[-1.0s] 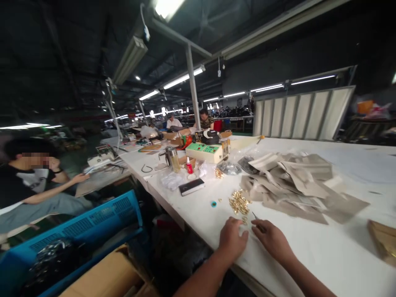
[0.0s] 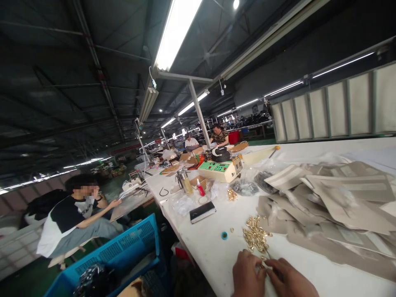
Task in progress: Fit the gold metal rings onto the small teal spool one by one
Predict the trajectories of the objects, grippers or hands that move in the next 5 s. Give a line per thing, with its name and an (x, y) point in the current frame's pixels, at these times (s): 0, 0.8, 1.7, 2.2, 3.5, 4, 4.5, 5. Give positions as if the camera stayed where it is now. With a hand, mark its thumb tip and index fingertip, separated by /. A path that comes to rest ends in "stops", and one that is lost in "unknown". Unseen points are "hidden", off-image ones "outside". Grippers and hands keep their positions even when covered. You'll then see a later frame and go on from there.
small screwdriver: (270, 258) (272, 268) (256, 253) (235, 235) (238, 240) (234, 238) (235, 233) (236, 234)
left hand: (264, 275)/(263, 270) (262, 270)/(265, 274) (221, 241)/(222, 241) (222, 235)/(223, 235) (227, 243)/(227, 243) (224, 240)/(225, 241) (225, 236)/(225, 237) (225, 237)/(225, 236)
right hand: (271, 269)/(264, 266) (266, 271)/(261, 269) (251, 254)/(255, 249) (229, 233)/(234, 234) (234, 243)/(238, 240) (230, 238)/(235, 236) (230, 234)/(233, 233) (232, 235)/(233, 234)

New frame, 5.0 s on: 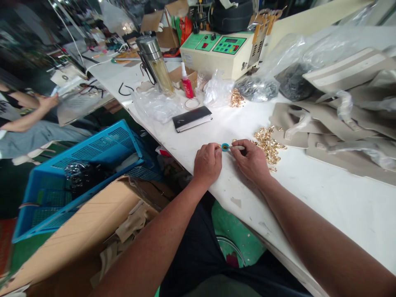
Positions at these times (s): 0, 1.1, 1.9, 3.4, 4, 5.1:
right hand: (233, 148)/(232, 147) (235, 148)/(234, 146) (235, 148)/(234, 146) (236, 141)/(235, 140) stops

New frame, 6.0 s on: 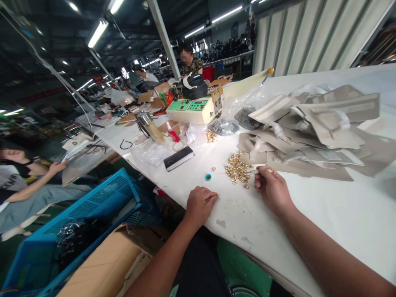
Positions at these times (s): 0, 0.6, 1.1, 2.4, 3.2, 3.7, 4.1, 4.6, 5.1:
small screwdriver: (260, 169) (263, 165) (257, 169) (235, 192) (247, 177) (247, 175) (247, 175) (234, 193) (233, 195)
gold metal ring clasp: hidden hidden (229, 184) (221, 197) stops
gold metal ring clasp: (213, 168) (213, 168) (213, 168) (213, 168) (213, 168) (215, 178) (216, 187) (218, 201) (222, 200)
left hand: (216, 196)/(218, 196) (238, 185)/(236, 182) (228, 185)/(229, 186) (220, 202)/(221, 200) (216, 190)/(218, 185) (213, 168)/(212, 171) (216, 168)/(216, 172) (218, 202)/(217, 204) (223, 203)/(220, 202)
right hand: (259, 166)/(258, 170) (259, 162)/(256, 167) (254, 166)/(251, 172) (231, 190)/(232, 194) (247, 171)/(248, 179) (246, 170)/(245, 177) (248, 169)/(247, 177) (232, 189)/(232, 193) (230, 192)/(231, 195)

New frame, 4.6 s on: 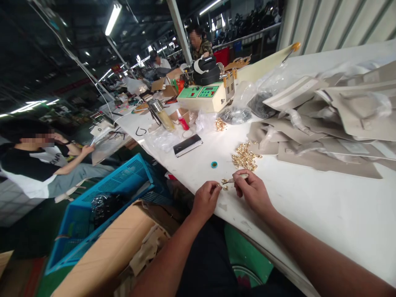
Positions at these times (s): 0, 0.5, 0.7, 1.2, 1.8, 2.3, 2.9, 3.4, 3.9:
small screwdriver: (236, 179) (235, 180) (235, 181) (234, 182) (234, 182) (259, 165) (268, 158) (246, 169) (240, 174)
left hand: (220, 187)/(219, 188) (225, 188)/(223, 187) (226, 188)/(223, 187) (226, 189)/(224, 187) (224, 190)/(224, 190) (223, 190)/(226, 190) (253, 176)/(253, 174) (220, 177)/(220, 178) (219, 179)/(221, 176)
right hand: (234, 175)/(235, 179) (232, 178)/(233, 181) (232, 179)/(233, 182) (231, 181)/(233, 183) (231, 181)/(232, 183) (253, 161)/(255, 164) (264, 154)/(266, 158) (247, 164)/(248, 168) (239, 169)/(240, 174)

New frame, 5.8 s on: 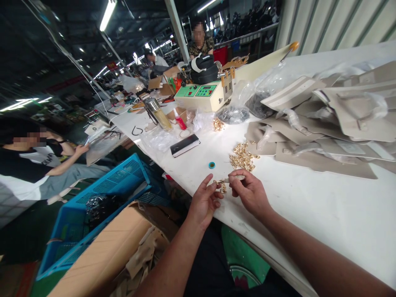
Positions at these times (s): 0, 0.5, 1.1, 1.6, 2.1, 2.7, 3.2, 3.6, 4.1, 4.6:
small screwdriver: (233, 179) (234, 179) (247, 168) (260, 160) (261, 160) (217, 162) (218, 162) (218, 158) (215, 162) (214, 164)
gold metal ring clasp: hidden hidden hidden hidden (233, 166) (204, 177) (205, 173) stops
left hand: (218, 184)/(213, 177) (222, 190)/(222, 190) (216, 190)/(218, 190) (236, 172)/(232, 170) (234, 167)/(231, 169) (205, 174)/(201, 178) (205, 172)/(204, 173) stops
right hand: (230, 177)/(230, 179) (229, 176)/(233, 182) (246, 161)/(248, 168) (257, 154)/(258, 160) (257, 154)/(257, 159) (212, 161)/(215, 162) (215, 160)/(218, 161) (214, 157)/(218, 157) (212, 159)/(215, 163) (210, 161)/(214, 165)

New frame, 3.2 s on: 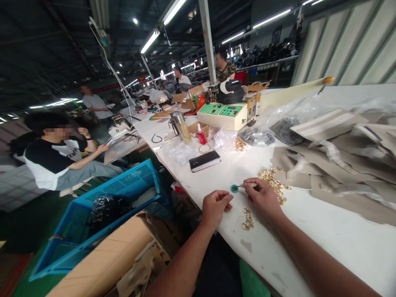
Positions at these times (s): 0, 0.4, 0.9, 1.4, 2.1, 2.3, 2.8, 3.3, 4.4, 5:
small screwdriver: (246, 186) (248, 182) (246, 186) (244, 188) (279, 185) (308, 198) (309, 194) (299, 193) (259, 202) (259, 202)
gold metal ring clasp: (231, 196) (230, 193) (231, 193) (231, 194) (233, 198) (239, 210) hidden hidden hidden hidden
gold metal ring clasp: hidden hidden hidden hidden hidden hidden hidden (259, 185) (242, 205) (242, 205)
left hand: (233, 195)/(229, 195) (232, 196)/(230, 193) (233, 197)/(230, 195) (233, 197)/(230, 195) (233, 200)/(232, 198) (237, 214)/(239, 212) (258, 192)/(259, 191) (260, 187)/(262, 186) (244, 208)/(240, 205) (244, 208)/(240, 206)
right hand: (243, 183)/(245, 184) (245, 180)/(245, 180) (243, 183)/(244, 187) (241, 185)/(243, 189) (274, 182)/(275, 187) (304, 191)/(302, 196) (304, 187)/(297, 192) (300, 189)/(294, 194) (257, 199)/(257, 202) (257, 199)/(257, 202)

